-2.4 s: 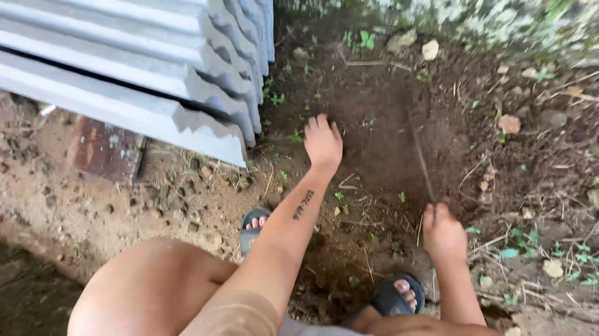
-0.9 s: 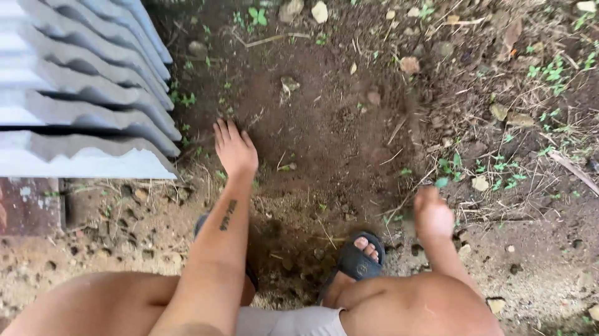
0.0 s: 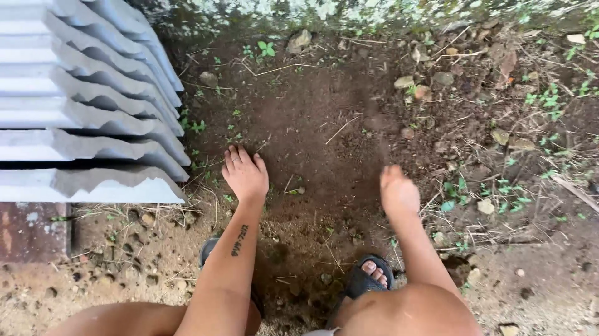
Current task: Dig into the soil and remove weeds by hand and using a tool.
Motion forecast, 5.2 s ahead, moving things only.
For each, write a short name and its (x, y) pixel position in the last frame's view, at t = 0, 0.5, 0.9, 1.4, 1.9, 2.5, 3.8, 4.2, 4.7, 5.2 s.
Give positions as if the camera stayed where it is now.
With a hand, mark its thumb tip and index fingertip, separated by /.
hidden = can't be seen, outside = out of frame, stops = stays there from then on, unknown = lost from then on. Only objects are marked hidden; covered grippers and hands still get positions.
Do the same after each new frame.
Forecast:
machete with pale green handle: (380, 135) (368, 130) (307, 118) (421, 139) (425, 249) (455, 201) outside stops
pinkish orange stone: (422, 92) (454, 108) stops
left hand: (254, 154)/(237, 144) (250, 155)/(242, 149) (251, 153)/(243, 150) (252, 152)/(226, 140) (293, 174)/(282, 147) (338, 228)/(349, 217) (419, 144)/(415, 144) (392, 238)/(393, 238) (391, 238)/(400, 233) (396, 223)/(398, 222)
right hand: (387, 169)/(393, 178) (370, 166)/(382, 161) (339, 159)/(344, 155) (415, 190)/(415, 199) (376, 256)/(367, 257) (401, 232)/(393, 232) (483, 165)/(472, 159) (419, 239)/(436, 230) (432, 240)/(466, 228) (448, 217)/(445, 220)

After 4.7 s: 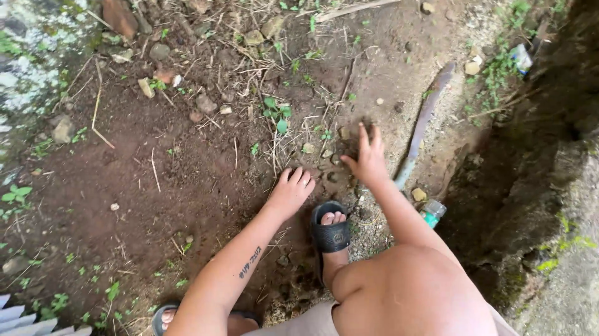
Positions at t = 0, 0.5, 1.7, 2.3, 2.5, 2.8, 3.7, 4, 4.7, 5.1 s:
left hand: (305, 190)/(312, 177) (293, 179)/(294, 176) (296, 184)/(296, 174) (251, 159)/(261, 170) (202, 127)/(195, 122) (284, 189)/(287, 191) (283, 146)/(281, 153) (269, 152)/(271, 152) (307, 199)/(308, 197) (200, 89)/(184, 72)
right hand: (342, 159)/(362, 124) (331, 134)/(333, 137) (301, 115)/(309, 103) (283, 131)/(283, 117) (311, 111)/(314, 97) (330, 169)/(336, 161) (318, 160)/(321, 152) (308, 141)/(315, 127) (328, 201)/(334, 186) (287, 106)/(294, 83)

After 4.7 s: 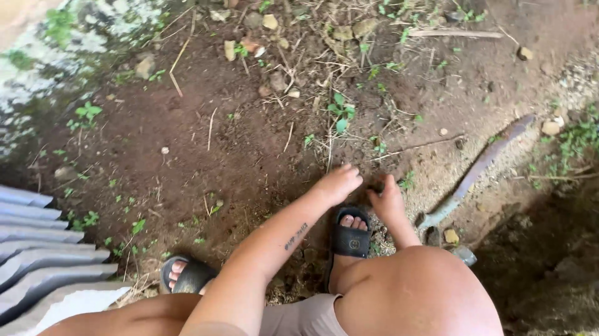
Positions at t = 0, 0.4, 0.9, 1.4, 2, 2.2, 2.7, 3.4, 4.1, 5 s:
machete with pale green handle: (475, 173) (475, 173) (475, 173) (475, 173) (475, 173) (475, 173) (475, 173) (481, 166) (427, 159) (346, 108)
broad-leaved green weed: (341, 111) (341, 111) (341, 111) (341, 111) (341, 111) (341, 111) (314, 123) (281, 56) stops
left hand: (352, 184)/(354, 183) (302, 54)/(292, 36) (279, 202)/(290, 189) (281, 200)/(278, 193) (249, 67)/(252, 78) (327, 161)/(298, 135) (296, 160)/(293, 162) (250, 137)/(222, 114) (295, 184)/(276, 143) (293, 180)/(272, 134)
right hand: (372, 191)/(381, 178) (370, 84)/(379, 65) (291, 235)/(279, 233) (287, 269)/(278, 269) (314, 105)/(326, 81) (313, 126)/(334, 115) (317, 128)/(319, 123) (434, 196)/(461, 203) (402, 196)/(397, 199) (349, 148)/(350, 153)

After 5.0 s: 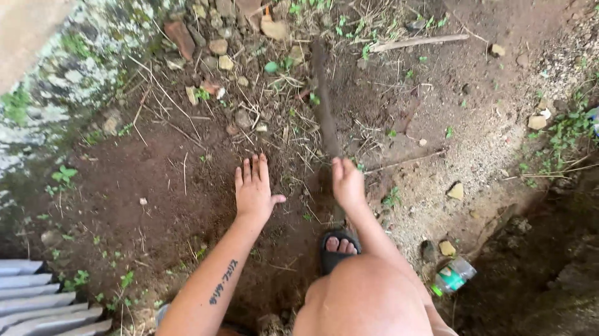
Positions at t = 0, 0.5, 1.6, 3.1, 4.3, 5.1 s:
machete with pale green handle: (327, 121) (319, 120) (457, 147) (308, 139) (309, 154) (373, 162)
left hand: (284, 199)/(259, 154) (289, 197)/(262, 152) (358, 90)/(363, 70) (267, 216)/(232, 179) (268, 222)/(231, 189) (263, 220)/(224, 187)
right hand: (338, 162)/(339, 166) (325, 164)/(325, 172) (427, 181)/(420, 189) (333, 176)/(339, 179) (326, 192)/(329, 194) (372, 192)/(369, 202)

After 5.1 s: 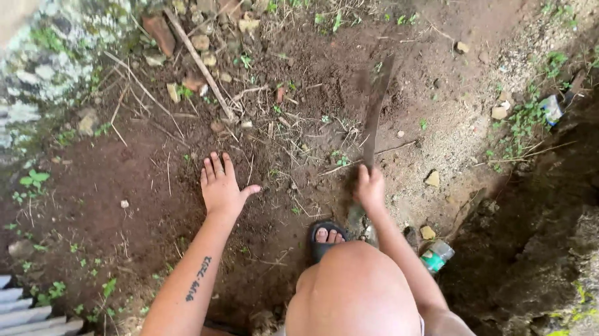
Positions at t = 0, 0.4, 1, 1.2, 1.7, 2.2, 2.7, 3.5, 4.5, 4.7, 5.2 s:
machete with pale green handle: (372, 129) (359, 141) (398, 155) (392, 152) (375, 108) (336, 95) (327, 66) (305, 180) (322, 186) (322, 184) (308, 156)
left hand: (260, 188)/(222, 154) (258, 186)/(221, 152) (347, 132)/(347, 117) (346, 129)/(343, 129) (337, 134)/(332, 142) (267, 177)/(237, 127) (257, 190)/(236, 135) (178, 167)/(155, 168) (151, 164)/(130, 161) (156, 167)/(130, 161) (151, 169)/(130, 166)
right hand: (363, 166)/(360, 175) (370, 195)/(369, 200) (385, 190)/(380, 200) (379, 187)/(375, 199) (363, 146)/(358, 155) (345, 130)/(351, 141) (328, 97)/(331, 106) (344, 179)/(348, 173) (351, 176)/(359, 160) (356, 176)/(362, 160) (339, 158)/(355, 144)

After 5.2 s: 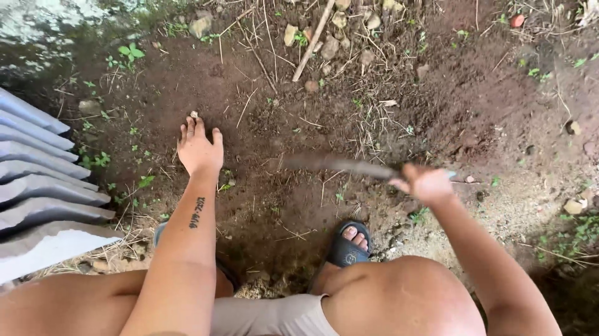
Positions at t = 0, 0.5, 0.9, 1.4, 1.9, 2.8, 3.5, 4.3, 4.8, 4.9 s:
machete with pale green handle: (360, 168) (355, 192) (357, 131) (365, 187) (382, 202) (391, 141) (407, 119) (449, 110) (577, 205) (555, 206)
left hand: (213, 128)/(196, 118) (201, 125)/(202, 117) (202, 124)/(205, 121) (240, 122)/(235, 111) (252, 118)/(258, 109) (254, 132)/(258, 114) (262, 136)/(251, 111) (268, 130)/(250, 119) (348, 81)/(335, 78) (361, 108)/(340, 96)
right hand: (393, 182)/(415, 174) (383, 203)/(407, 193) (380, 158)/(403, 168) (391, 197)/(412, 190) (421, 211)/(437, 199) (425, 158)/(450, 165) (382, 153)/(371, 154) (412, 161)/(413, 161) (529, 217)/(513, 209) (521, 210)/(495, 207)

